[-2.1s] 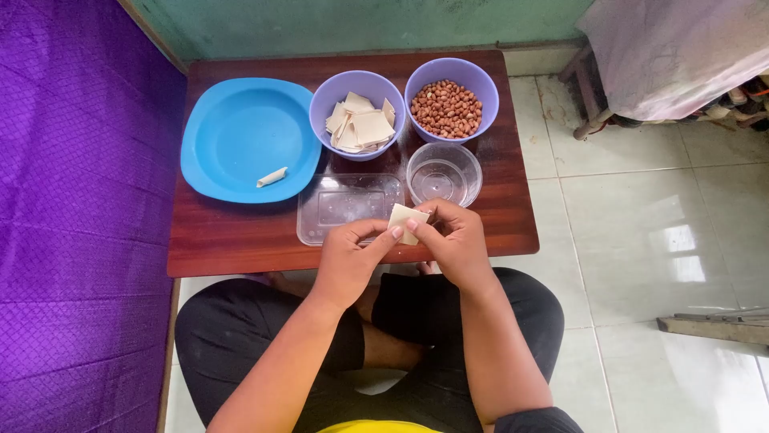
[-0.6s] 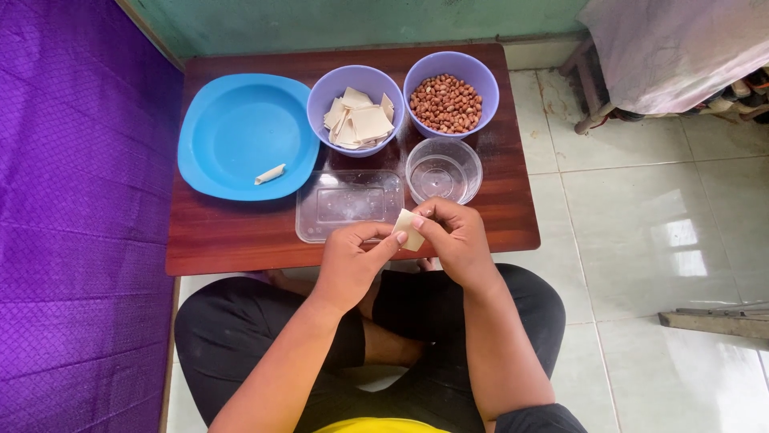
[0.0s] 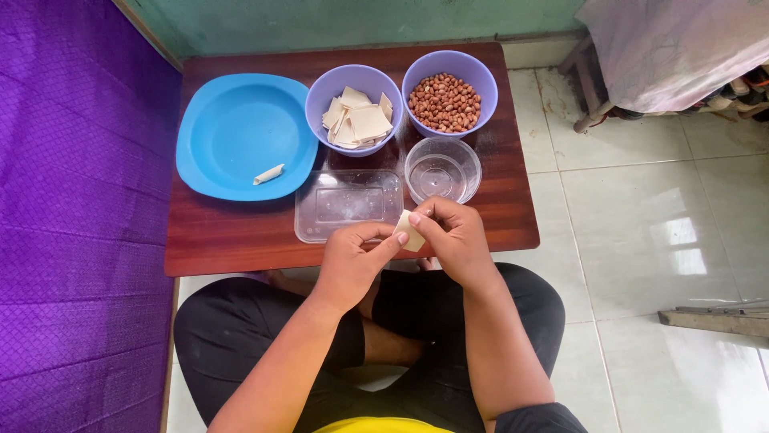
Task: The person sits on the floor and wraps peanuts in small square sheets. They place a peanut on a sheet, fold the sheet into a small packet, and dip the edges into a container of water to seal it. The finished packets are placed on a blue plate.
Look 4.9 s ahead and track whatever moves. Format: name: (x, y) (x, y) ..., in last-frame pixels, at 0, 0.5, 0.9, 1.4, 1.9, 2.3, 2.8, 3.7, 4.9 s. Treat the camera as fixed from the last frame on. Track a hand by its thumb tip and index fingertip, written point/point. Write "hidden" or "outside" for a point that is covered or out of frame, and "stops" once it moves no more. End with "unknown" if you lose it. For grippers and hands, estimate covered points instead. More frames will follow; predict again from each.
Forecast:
small square pastry sheet: (410, 231) (404, 221) (396, 226) (393, 227) (388, 221) (389, 222) (387, 222) (381, 218) (394, 226)
left hand: (404, 239)/(408, 237) (392, 231)/(398, 228) (396, 229)/(397, 220) (389, 221)/(392, 220) (379, 215)/(383, 215) (380, 216)/(383, 218) (379, 216)/(383, 219) (372, 212)/(375, 214) (385, 221)/(387, 227)
right hand: (411, 222)/(413, 232) (406, 221)/(404, 201) (398, 234)/(401, 198) (398, 230)/(403, 195) (393, 236)/(396, 202) (398, 229)/(399, 197) (397, 231)/(403, 183) (402, 234)/(405, 177) (407, 224)/(424, 167)

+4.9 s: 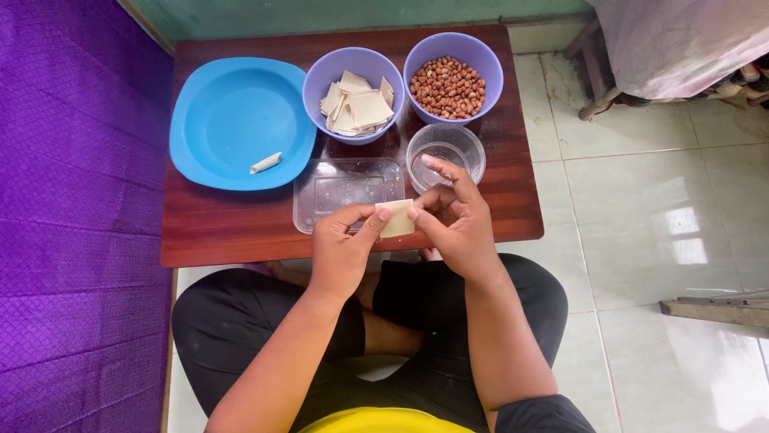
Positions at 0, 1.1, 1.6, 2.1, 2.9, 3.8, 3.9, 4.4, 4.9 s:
small square pastry sheet: (395, 218) (397, 222) (397, 206) (393, 202) (392, 202) (378, 205) (374, 204) stops
left hand: (387, 213)/(388, 219) (398, 219)/(398, 216) (362, 195)/(376, 212) (385, 216)/(371, 180) (384, 215)/(366, 181) (374, 216)/(362, 192) (371, 213)/(359, 190) stops
right hand: (409, 215)/(427, 157) (403, 217)/(423, 162) (408, 211)/(425, 167) (404, 220)/(416, 180) (400, 217)/(415, 161) (390, 220)/(399, 166) (389, 220)/(399, 167) (391, 221)/(395, 172) (376, 240)/(368, 206)

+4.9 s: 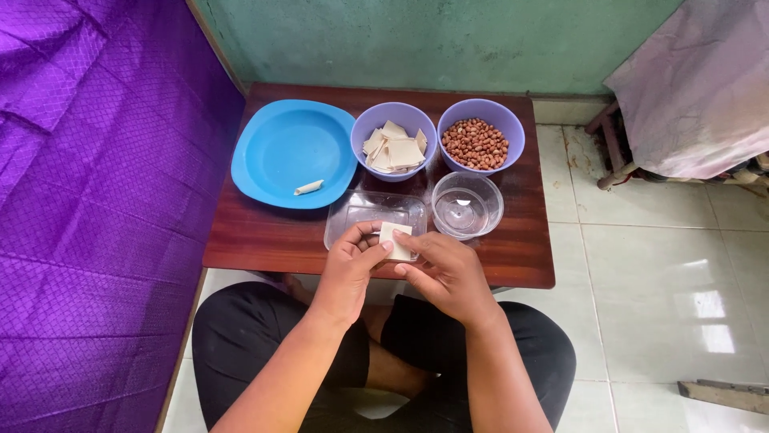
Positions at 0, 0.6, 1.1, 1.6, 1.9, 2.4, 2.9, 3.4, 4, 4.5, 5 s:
small square pastry sheet: (395, 239) (399, 241) (404, 245) (415, 252) (418, 252) (421, 261) (419, 263) (415, 259) (412, 258) (407, 255) (392, 245)
left hand: (392, 246)/(386, 225) (395, 248)/(389, 232) (398, 251)/(391, 237) (414, 263)/(406, 243) (413, 270)/(406, 249) (421, 280)/(414, 256) (419, 281)/(411, 256) (414, 277)/(407, 254) (410, 277)/(403, 254) (398, 268)/(393, 250) (376, 256)/(375, 246)
right hand: (397, 269)/(394, 238) (417, 251)/(421, 251) (406, 259)/(416, 276) (413, 259)/(419, 284) (420, 260)/(427, 285) (428, 253)/(433, 277) (429, 251)/(431, 275) (426, 251)/(429, 276) (428, 250)/(427, 269) (425, 247)/(421, 261) (410, 245)/(407, 254)

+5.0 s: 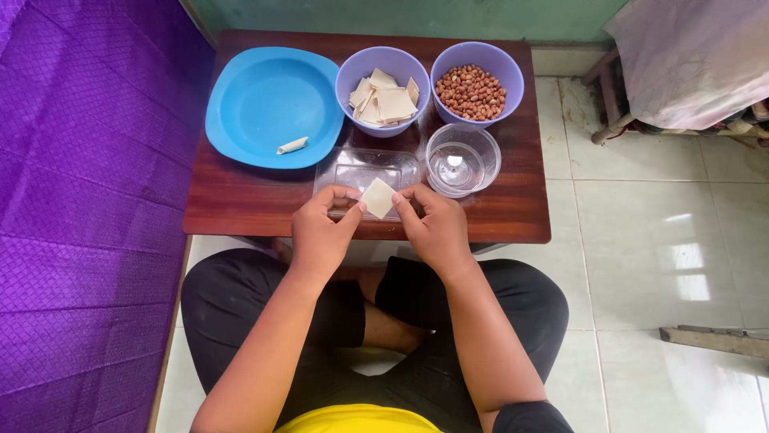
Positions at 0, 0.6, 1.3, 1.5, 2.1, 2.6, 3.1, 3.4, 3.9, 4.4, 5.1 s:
small square pastry sheet: (379, 198) (370, 187) (368, 187) (368, 186) (369, 185) (368, 185) (368, 188) (369, 188) (372, 192) stops
left hand: (362, 210)/(360, 200) (357, 197)/(355, 192) (358, 197)/(353, 184) (356, 193)/(353, 186) (357, 191)/(352, 187) (358, 193)/(354, 186) (356, 197)/(355, 192) (355, 208)/(360, 203) (354, 211)/(360, 206) (342, 213)/(360, 208) (342, 212)/(360, 207)
right hand: (397, 197)/(395, 206) (386, 186)/(390, 182) (377, 192)/(386, 184) (375, 190)/(386, 181) (376, 189)/(388, 181) (377, 190)/(388, 179) (381, 198)/(379, 184) (365, 210)/(368, 192) (359, 225)/(366, 196) (367, 219)/(371, 196) (364, 224)/(372, 200)

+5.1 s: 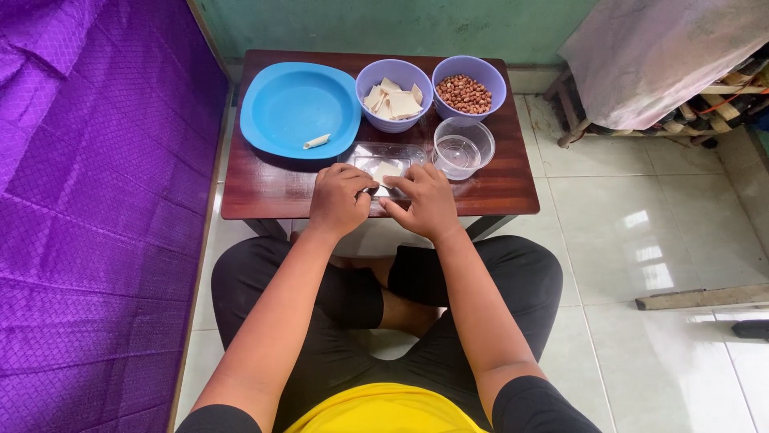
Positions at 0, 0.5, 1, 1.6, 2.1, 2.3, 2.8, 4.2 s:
left hand: (361, 192)/(377, 188) (361, 192)/(377, 187) (360, 187)/(377, 184) (361, 186)/(377, 181) (362, 186)/(378, 182) (364, 187)/(378, 182) (365, 186)/(380, 183) (380, 185)/(382, 173)
right hand: (381, 202)/(387, 182) (384, 200)/(385, 182) (382, 194)/(383, 172) (372, 201)/(375, 170) (370, 205)/(375, 174) (373, 201)/(380, 171) (376, 196)/(384, 176) (409, 184)/(411, 177)

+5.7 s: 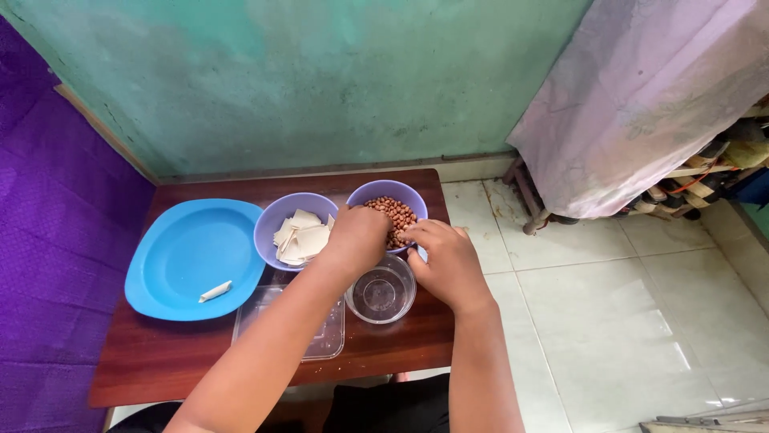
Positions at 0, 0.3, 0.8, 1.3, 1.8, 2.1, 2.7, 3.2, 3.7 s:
left hand: (378, 235)/(377, 239) (378, 234)/(378, 235) (387, 236)/(388, 233) (393, 238)/(394, 233) (395, 240)/(396, 228) (390, 238)/(393, 227) (384, 244)/(379, 239) (389, 246)/(381, 244) (378, 244)/(381, 246)
right hand: (413, 253)/(401, 241) (413, 254)/(400, 241) (410, 251)/(399, 243) (407, 242)/(408, 234) (406, 243)/(404, 237) (400, 242)/(404, 236) stops

